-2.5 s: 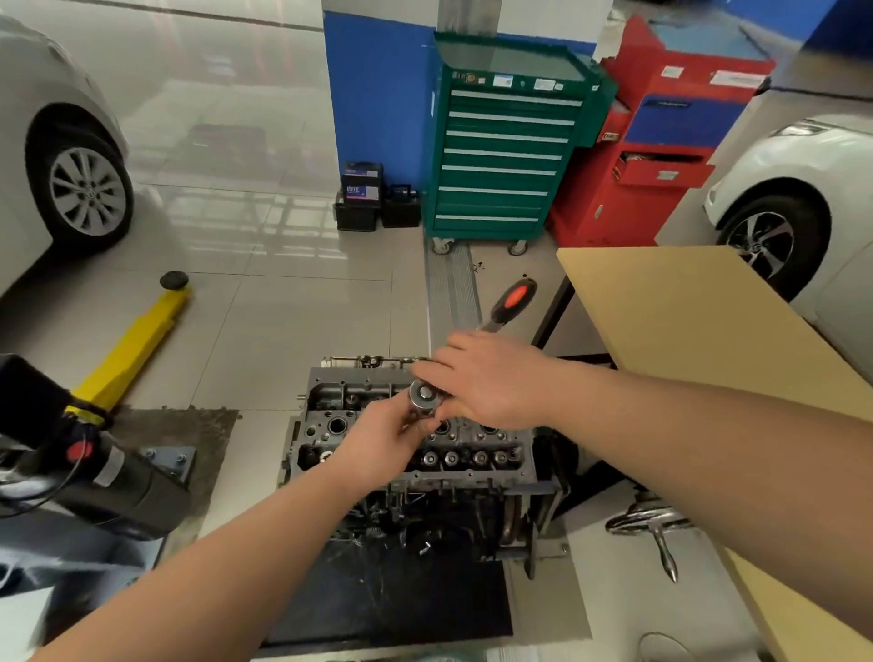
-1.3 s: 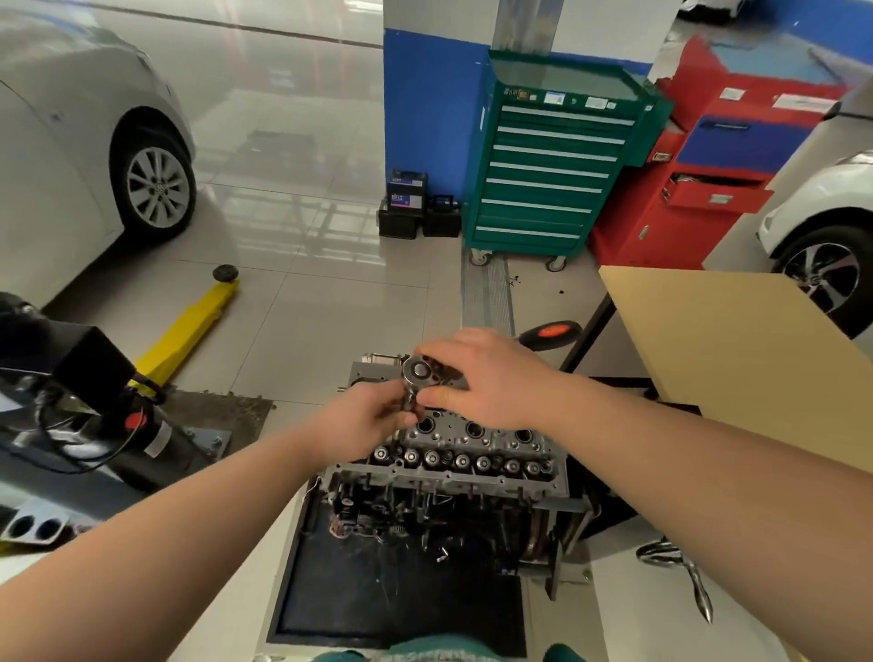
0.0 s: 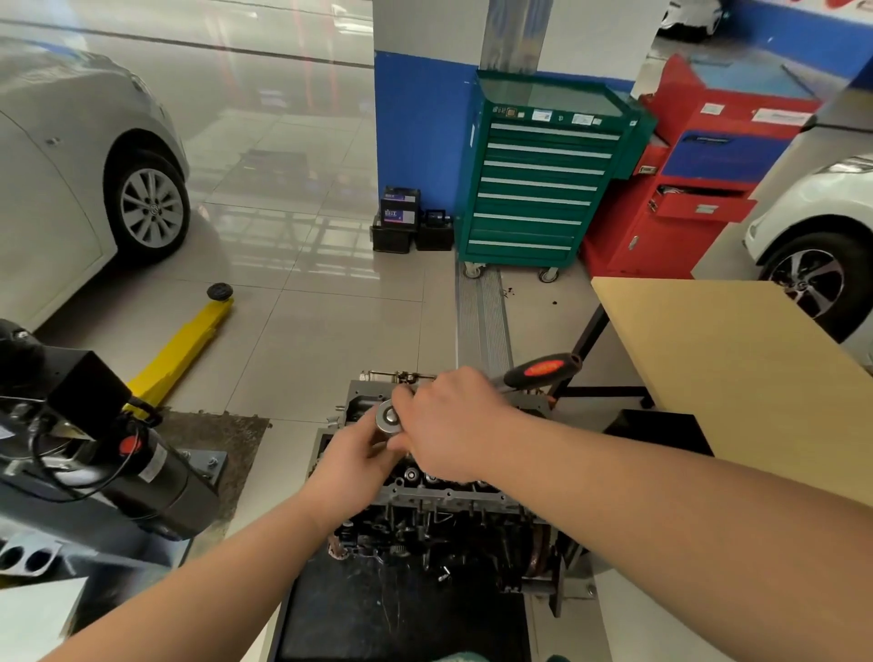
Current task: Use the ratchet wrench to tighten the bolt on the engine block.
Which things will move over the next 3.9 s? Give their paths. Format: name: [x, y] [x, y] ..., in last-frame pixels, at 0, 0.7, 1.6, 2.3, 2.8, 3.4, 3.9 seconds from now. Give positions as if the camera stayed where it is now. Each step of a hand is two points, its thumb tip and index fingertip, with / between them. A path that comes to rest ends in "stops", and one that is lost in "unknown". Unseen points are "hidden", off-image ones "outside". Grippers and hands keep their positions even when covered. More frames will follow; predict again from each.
ratchet wrench with black and red handle: [475, 390] [489, 379] [488, 400] [423, 379] [412, 367] [427, 408] [426, 402]
left hand: [401, 445]/[411, 432] [460, 360]/[439, 406] [408, 447]/[411, 444] [347, 441]/[340, 446] [352, 441]/[341, 447] [332, 445]/[346, 443] [357, 347]/[362, 395]
right hand: [388, 434]/[411, 403] [458, 394]/[468, 394] [383, 429]/[390, 387] [325, 424]/[329, 396] [331, 424]/[323, 395] [305, 429]/[339, 388] [386, 420]/[434, 415]

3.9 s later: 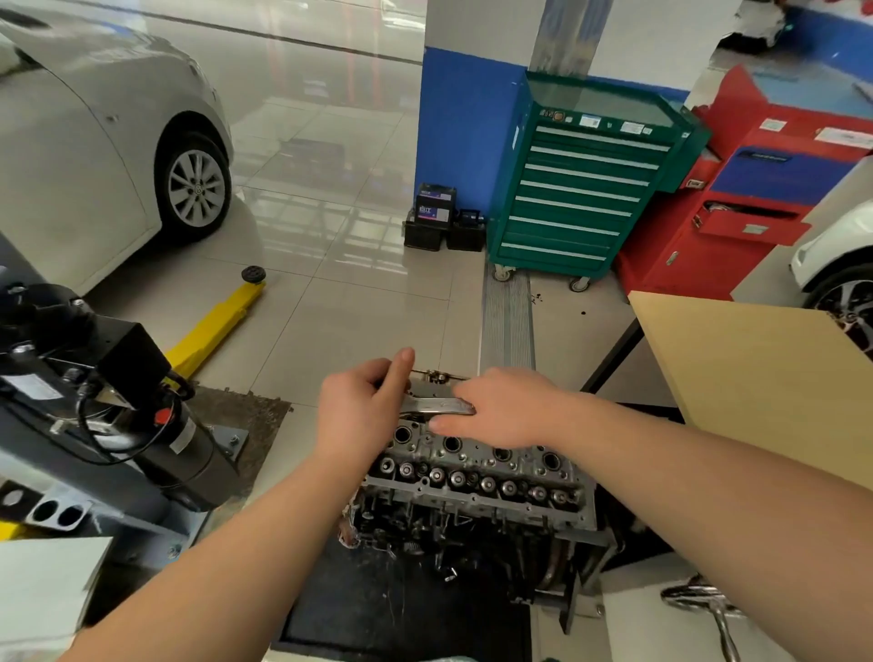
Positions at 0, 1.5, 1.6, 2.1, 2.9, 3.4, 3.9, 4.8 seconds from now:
ratchet wrench with black and red handle: [467, 407] [481, 486] [473, 497] [448, 518] [437, 484] [452, 403] [453, 413] [526, 406]
left hand: [404, 345]/[402, 393] [445, 382]/[416, 412] [443, 388]/[414, 413] [430, 398]/[402, 421] [367, 371]/[388, 367] [362, 361]/[398, 373] [371, 363]/[395, 376] [437, 369]/[453, 388]
right hand: [425, 420]/[472, 420] [455, 475]/[468, 495] [449, 483]/[461, 503] [424, 499]/[434, 528] [427, 514]/[441, 520] [423, 410]/[469, 415] [422, 405]/[468, 419] [502, 398]/[545, 423]

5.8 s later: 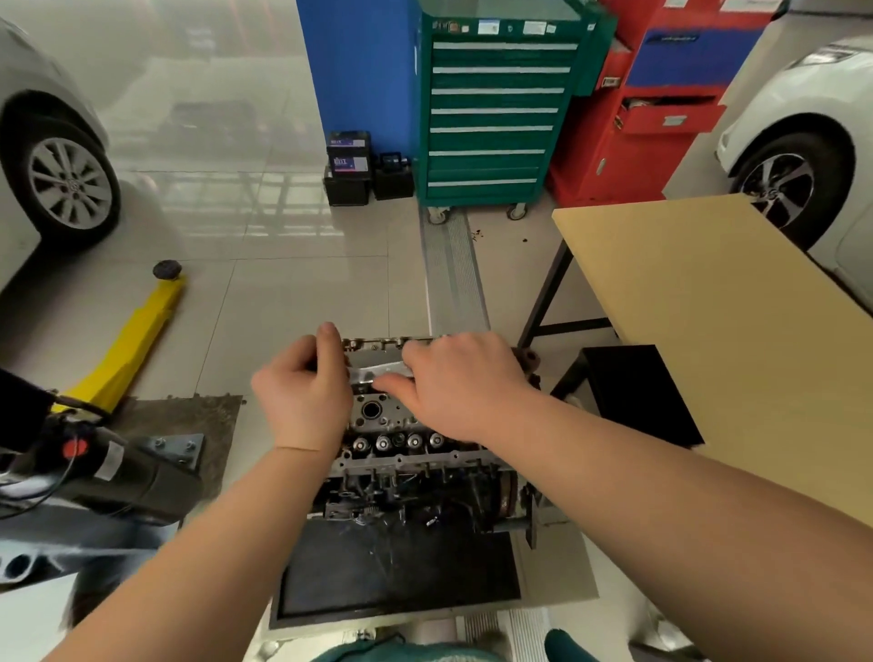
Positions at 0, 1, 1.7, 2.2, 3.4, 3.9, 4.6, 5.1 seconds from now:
ratchet wrench with black and red handle: [426, 369] [420, 420] [414, 369] [448, 314] [482, 365] [495, 364] [509, 370] [506, 414]
left hand: [323, 323]/[339, 371] [353, 336]/[352, 385] [314, 364]/[334, 366] [338, 310]/[351, 331] [389, 368]/[399, 384] [411, 365]/[423, 381] [437, 330]/[420, 388] [443, 347]/[429, 391]
right hand: [373, 375]/[422, 367] [390, 423]/[420, 423] [385, 380]/[415, 372] [410, 322]/[434, 312] [456, 374]/[461, 364] [482, 371]/[475, 359] [468, 380]/[494, 362] [472, 405]/[497, 405]

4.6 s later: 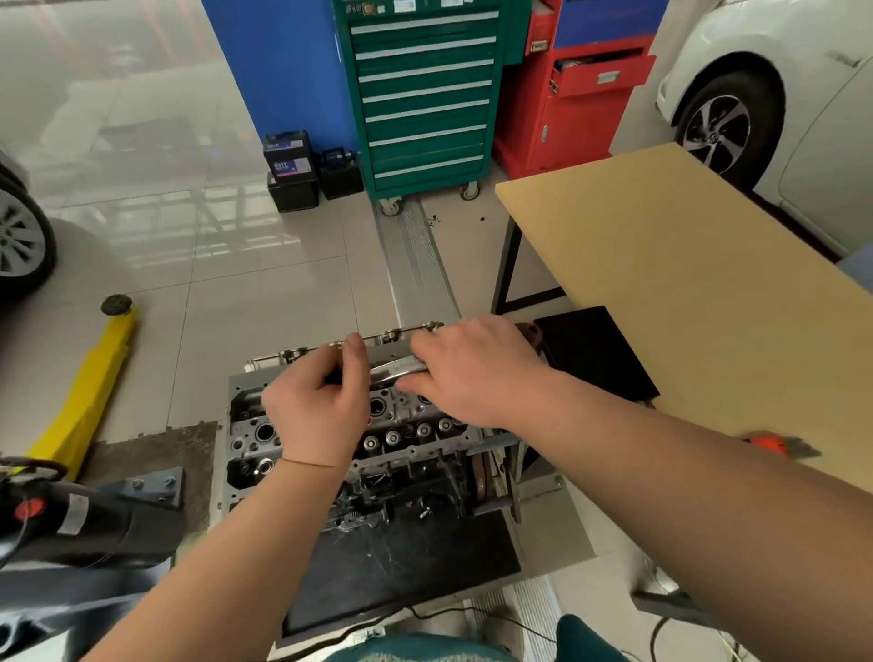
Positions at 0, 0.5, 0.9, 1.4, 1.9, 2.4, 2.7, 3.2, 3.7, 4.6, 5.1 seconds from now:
ratchet wrench with black and red handle: [434, 359] [433, 405] [425, 426] [426, 428] [432, 430] [422, 453] [425, 459] [420, 449] [405, 338] [492, 344] [494, 347]
left hand: [351, 331]/[344, 392] [359, 347]/[352, 395] [370, 357]/[353, 393] [332, 347]/[355, 387] [308, 339]/[334, 374] [320, 334]/[336, 373] [326, 336]/[339, 376] [316, 356]/[345, 384] [314, 353]/[336, 365] [405, 355]/[418, 362] [410, 355]/[430, 363]
right hand: [392, 376]/[423, 352] [393, 402]/[425, 397] [392, 420]/[423, 419] [421, 442]/[432, 451] [438, 458]/[457, 469] [418, 487]/[433, 500] [420, 492]/[434, 501] [416, 485]/[413, 475] [421, 338]/[405, 349] [506, 341]/[482, 334] [509, 343]/[485, 340]

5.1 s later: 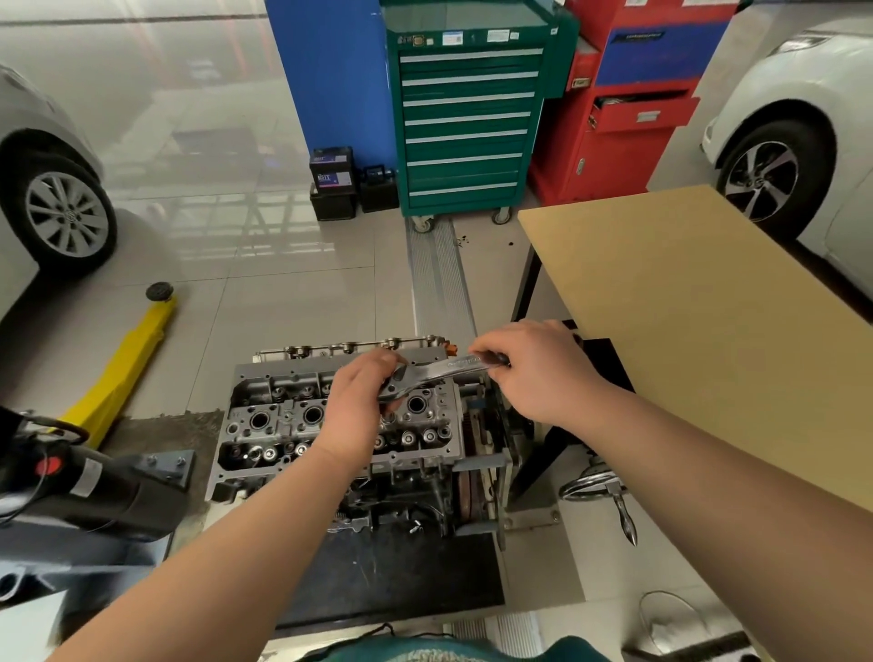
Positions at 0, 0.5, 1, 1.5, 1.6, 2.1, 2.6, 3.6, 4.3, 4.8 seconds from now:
ratchet wrench with black and red handle: [473, 362] [461, 348] [482, 358] [494, 406] [495, 405] [489, 416] [475, 448] [433, 481] [469, 377] [469, 379]
left hand: [391, 360]/[411, 371] [376, 361]/[402, 365] [411, 325]/[402, 378] [434, 342]/[413, 381] [450, 354]/[420, 388] [430, 346]/[411, 387] [425, 347]/[407, 387] [379, 315]/[391, 365] [371, 369]/[398, 357] [391, 414]/[404, 410]
right hand: [489, 360]/[466, 355] [433, 356]/[452, 353] [441, 368]/[474, 354] [463, 412]/[476, 419] [478, 408]/[464, 404] [478, 441]/[488, 444] [459, 469]/[461, 475] [419, 498]/[424, 518] [485, 391]/[460, 374] [361, 395]/[361, 390]

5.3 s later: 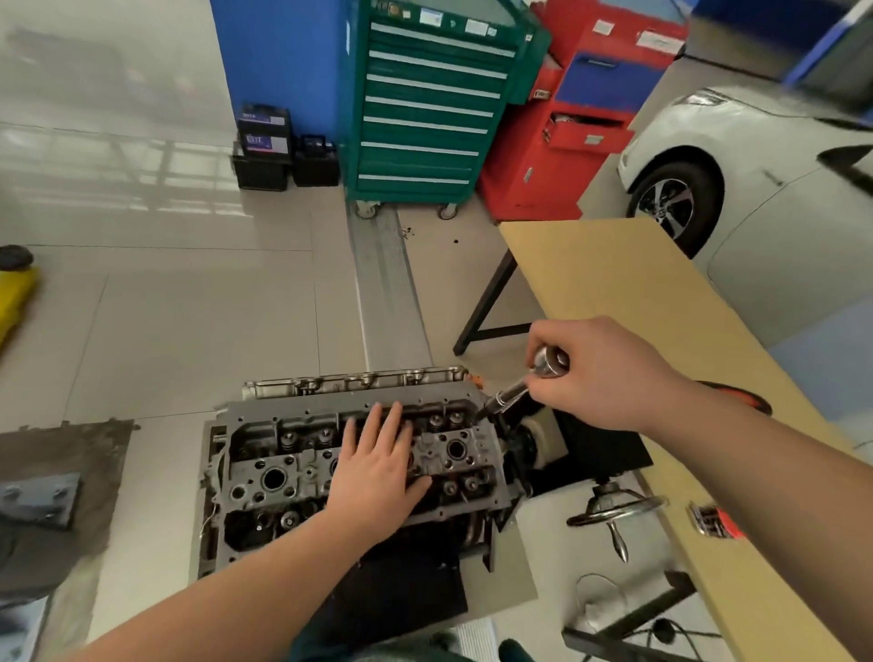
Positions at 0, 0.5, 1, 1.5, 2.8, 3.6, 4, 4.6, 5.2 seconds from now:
ratchet wrench with black and red handle: [648, 382] [624, 383] [583, 315] [588, 333] [622, 357] [588, 326] [563, 299] [517, 308] [517, 313]
left hand: [433, 469]/[409, 415] [435, 471]/[408, 418] [434, 471]/[406, 418] [543, 419]/[532, 377] [565, 338]/[556, 358] [517, 392]/[523, 390] [515, 371]/[513, 364] [444, 378]/[461, 368] [454, 386]/[478, 368]
right hand: [526, 381]/[534, 373] [523, 390]/[532, 384] [522, 375]/[514, 369] [505, 386]/[502, 362] [562, 385]/[562, 364] [559, 375]/[560, 357] [538, 341]/[518, 328] [468, 345]/[448, 331] [475, 359]/[456, 342]

